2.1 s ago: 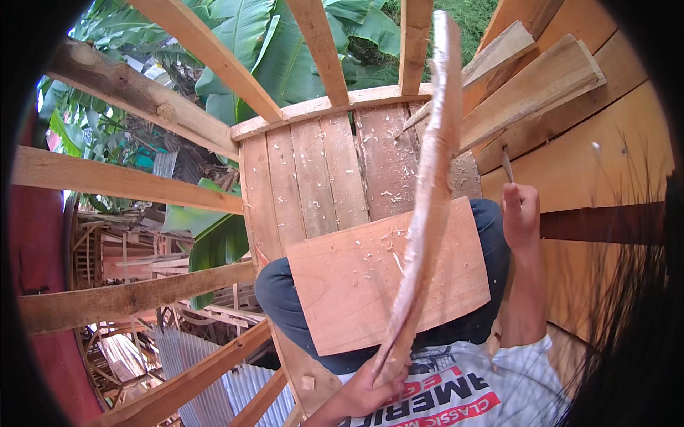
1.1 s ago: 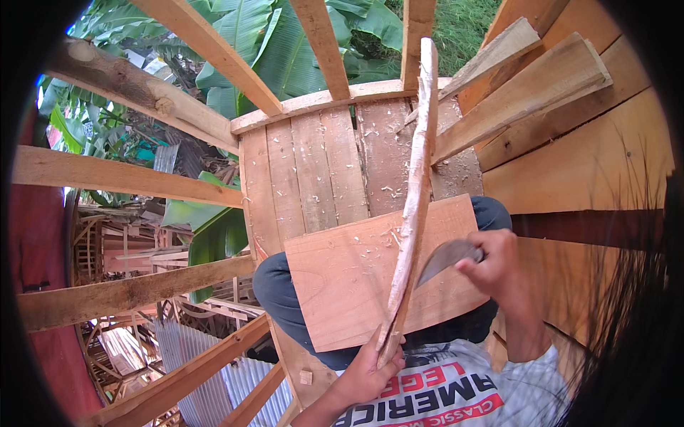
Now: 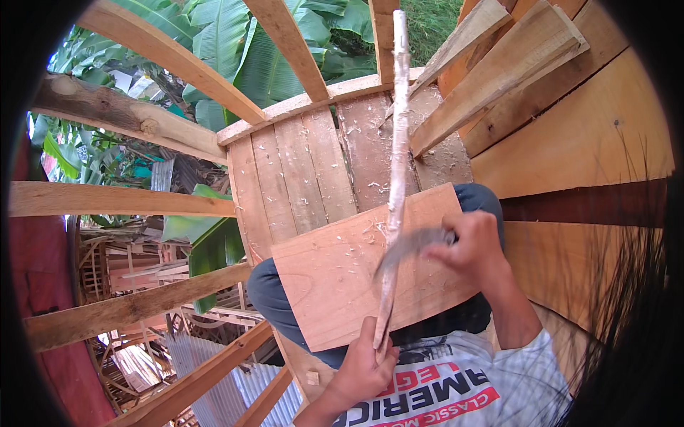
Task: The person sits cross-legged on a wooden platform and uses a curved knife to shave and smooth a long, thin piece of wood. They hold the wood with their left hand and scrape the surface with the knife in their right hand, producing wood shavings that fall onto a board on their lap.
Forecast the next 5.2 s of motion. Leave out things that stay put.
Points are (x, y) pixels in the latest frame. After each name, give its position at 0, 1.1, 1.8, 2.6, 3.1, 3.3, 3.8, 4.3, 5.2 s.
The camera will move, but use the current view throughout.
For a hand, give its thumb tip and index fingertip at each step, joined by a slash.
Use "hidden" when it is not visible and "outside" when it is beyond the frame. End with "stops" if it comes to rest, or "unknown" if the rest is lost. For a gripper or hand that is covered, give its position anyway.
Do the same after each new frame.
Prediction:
long thin piece of wood: (398, 181) (382, 186) (382, 188) (395, 190) (380, 187) (441, 192) (401, 194) (389, 194) (380, 201)
curved knife: (417, 240) (444, 242) (469, 201) (441, 249) (403, 274) (475, 163) (411, 259) (411, 225) (446, 197)
left hand: (397, 352)/(392, 328) (393, 359)/(392, 340) (390, 360)/(388, 341) (390, 349)/(383, 333) (385, 346)/(374, 329) (392, 358)/(385, 342) (392, 355)/(387, 339) (390, 356)/(385, 338) (384, 369)/(383, 349)
right hand: (427, 234)/(459, 226) (444, 253)/(472, 248) (458, 220)/(482, 231) (439, 259)/(465, 253) (400, 285)/(440, 254) (454, 191)/(477, 206) (406, 277)/(442, 255) (407, 240)/(450, 228) (452, 204)/(475, 211)

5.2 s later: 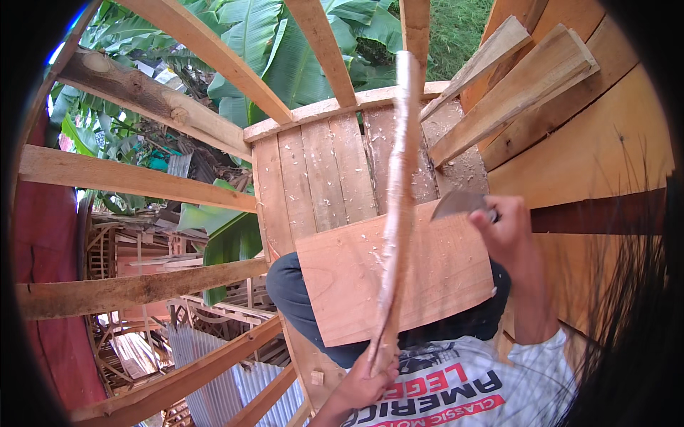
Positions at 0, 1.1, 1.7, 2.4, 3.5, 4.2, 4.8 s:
long thin piece of wood: (400, 205) (473, 142) (473, 179) (467, 167) (433, 127) (449, 137) (438, 154)
curved knife: (463, 203) (499, 181) (504, 195) (503, 199) (479, 228) (447, 269) (445, 250)
left hand: (394, 368)/(394, 349) outside/(427, 389) outside/(541, 416) outside/(524, 385) (432, 315)/(417, 290) (425, 306)/(392, 296) (412, 303)/(381, 287)
right hand: (469, 209)/(489, 218) (466, 228)/(469, 213) (479, 243)/(477, 218) (472, 253)/(472, 227) (474, 244)/(453, 268) (446, 282)/(474, 266) (449, 262)/(486, 251)

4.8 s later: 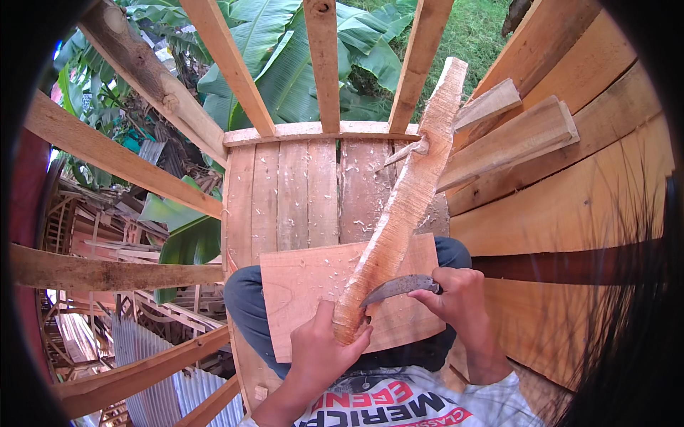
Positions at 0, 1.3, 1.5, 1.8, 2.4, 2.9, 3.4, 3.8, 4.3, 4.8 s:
long thin piece of wood: (411, 197) (414, 199) (418, 192) (423, 194) (401, 197) (385, 206) (353, 205) (387, 209) (373, 226) (397, 223)
curved knife: (403, 285) (423, 267) (406, 288) (391, 290) (378, 304) (379, 291) (368, 293) (379, 301) (411, 275) (395, 270)
left hand: (368, 330)/(340, 311) (385, 351)/(392, 335) (375, 347)/(382, 326) (367, 359)/(380, 334) (360, 371)/(370, 341) (369, 375)/(378, 346) (345, 370)/(348, 340) (355, 363)/(352, 334) (356, 375)/(360, 348) (366, 381)/(376, 352)
right hand: (406, 296)/(441, 290) (399, 290)/(395, 288) (401, 301)/(415, 298) (392, 301)/(424, 288) (382, 317)/(414, 302) (393, 275)/(422, 276) (371, 303)/(394, 298) (379, 309)/(415, 294) (407, 286)/(429, 283) (388, 288)/(422, 281)

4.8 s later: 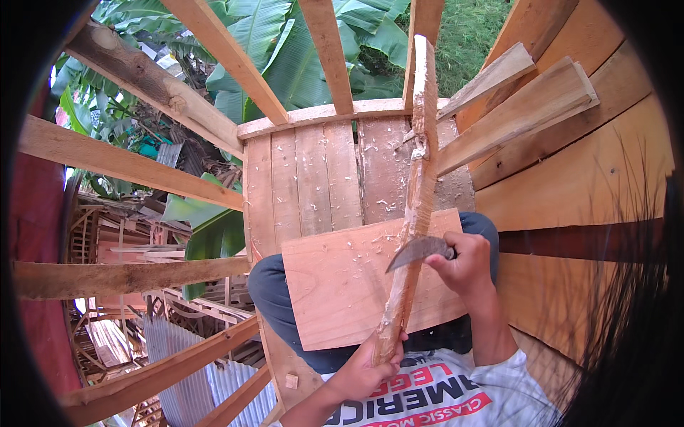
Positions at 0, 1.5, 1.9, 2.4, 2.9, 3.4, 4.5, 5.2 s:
long thin piece of wood: (420, 200) (392, 197) (410, 197) (402, 200) (424, 208) (404, 203) (427, 212) (425, 212)
curved knife: (421, 249) (404, 279) (413, 269) (408, 291) (418, 285) (400, 296) (428, 268) (427, 279)
left hand: (394, 367)/(404, 336) (388, 360)/(400, 333) (400, 363)/(410, 332) (392, 367)/(405, 337) (402, 367)/(413, 339) (396, 366)/(406, 336) (403, 365)/(418, 331) (398, 356)/(402, 328)
right hand: (414, 268)/(449, 259) (398, 295)/(436, 281) (406, 281)/(448, 262) (423, 286)/(452, 278) (419, 295)/(457, 277) (405, 301)/(440, 290) (432, 269)/(457, 271) (427, 288)/(452, 280)

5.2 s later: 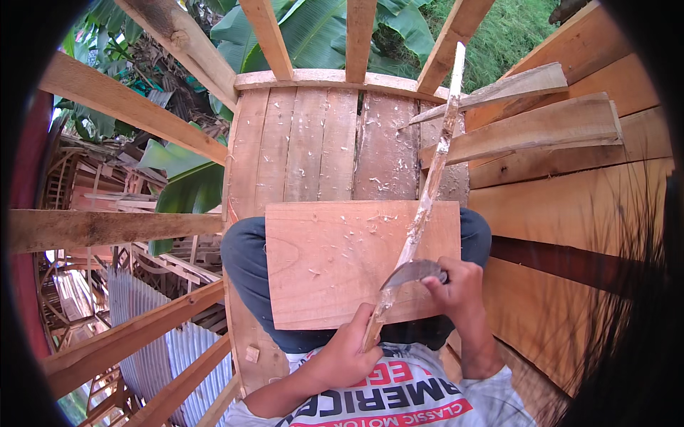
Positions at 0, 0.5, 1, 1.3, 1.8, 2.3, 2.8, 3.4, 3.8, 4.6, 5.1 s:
long thin piece of wood: (427, 200) (435, 209) (433, 212) (439, 215) (427, 208) (434, 211) (447, 214) (450, 202) (442, 209) (408, 163) (399, 203)
curved knife: (416, 270) (411, 290) (417, 287) (435, 246) (422, 259) (481, 237) (452, 256) (449, 250) (417, 293) (466, 240) (400, 278)
left hand: (376, 347)/(383, 318) (379, 349)/(390, 320) (384, 357)/(396, 331) (385, 360)/(399, 336) (388, 349)/(398, 324) (387, 367)/(404, 338) (388, 368)/(405, 337) (385, 350)/(395, 319) (384, 353)/(398, 321) (374, 305)/(363, 278) (354, 321)/(341, 296)
right hand: (416, 279)/(441, 276) (412, 295)/(441, 287) (427, 285)/(449, 280) (425, 262)/(449, 265) (413, 269)/(447, 266) (470, 249)/(482, 259) (447, 266)/(463, 268) (435, 273)/(466, 267) (413, 301)/(439, 289) (450, 247)/(459, 256) (402, 287)/(432, 283)

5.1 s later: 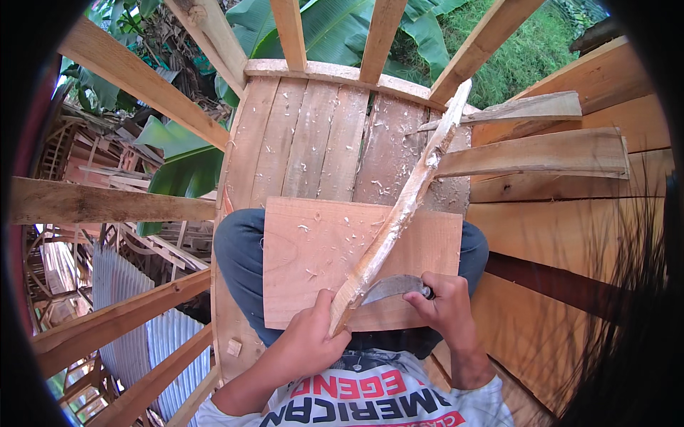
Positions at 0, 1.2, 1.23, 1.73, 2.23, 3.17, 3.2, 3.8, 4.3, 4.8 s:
long thin piece of wood: (405, 208) (394, 220) (395, 220) (396, 220) (392, 222) (389, 218) (389, 219) (387, 218) (398, 223) (394, 222)
curved knife: (398, 285) (379, 284) (378, 284) (404, 252) (379, 283) (398, 243) (402, 240) (437, 196) (378, 295) (387, 286)
left hand: (348, 327)/(336, 298) (342, 337)/(344, 316) (342, 339)/(343, 319) (349, 337)/(355, 316) (351, 338)/(357, 314) (351, 336)/(361, 316) (351, 336)/(361, 316) (353, 337)/(362, 319) (351, 328)/(342, 306) (347, 327)/(332, 307)
right hand: (400, 295)/(429, 292) (384, 296)/(418, 295) (383, 296)/(417, 295) (403, 262)/(437, 265) (382, 292)/(417, 290) (395, 264)/(426, 267) (399, 259)/(430, 264) (429, 221)/(449, 232) (385, 304)/(419, 299) (388, 298)/(427, 292)

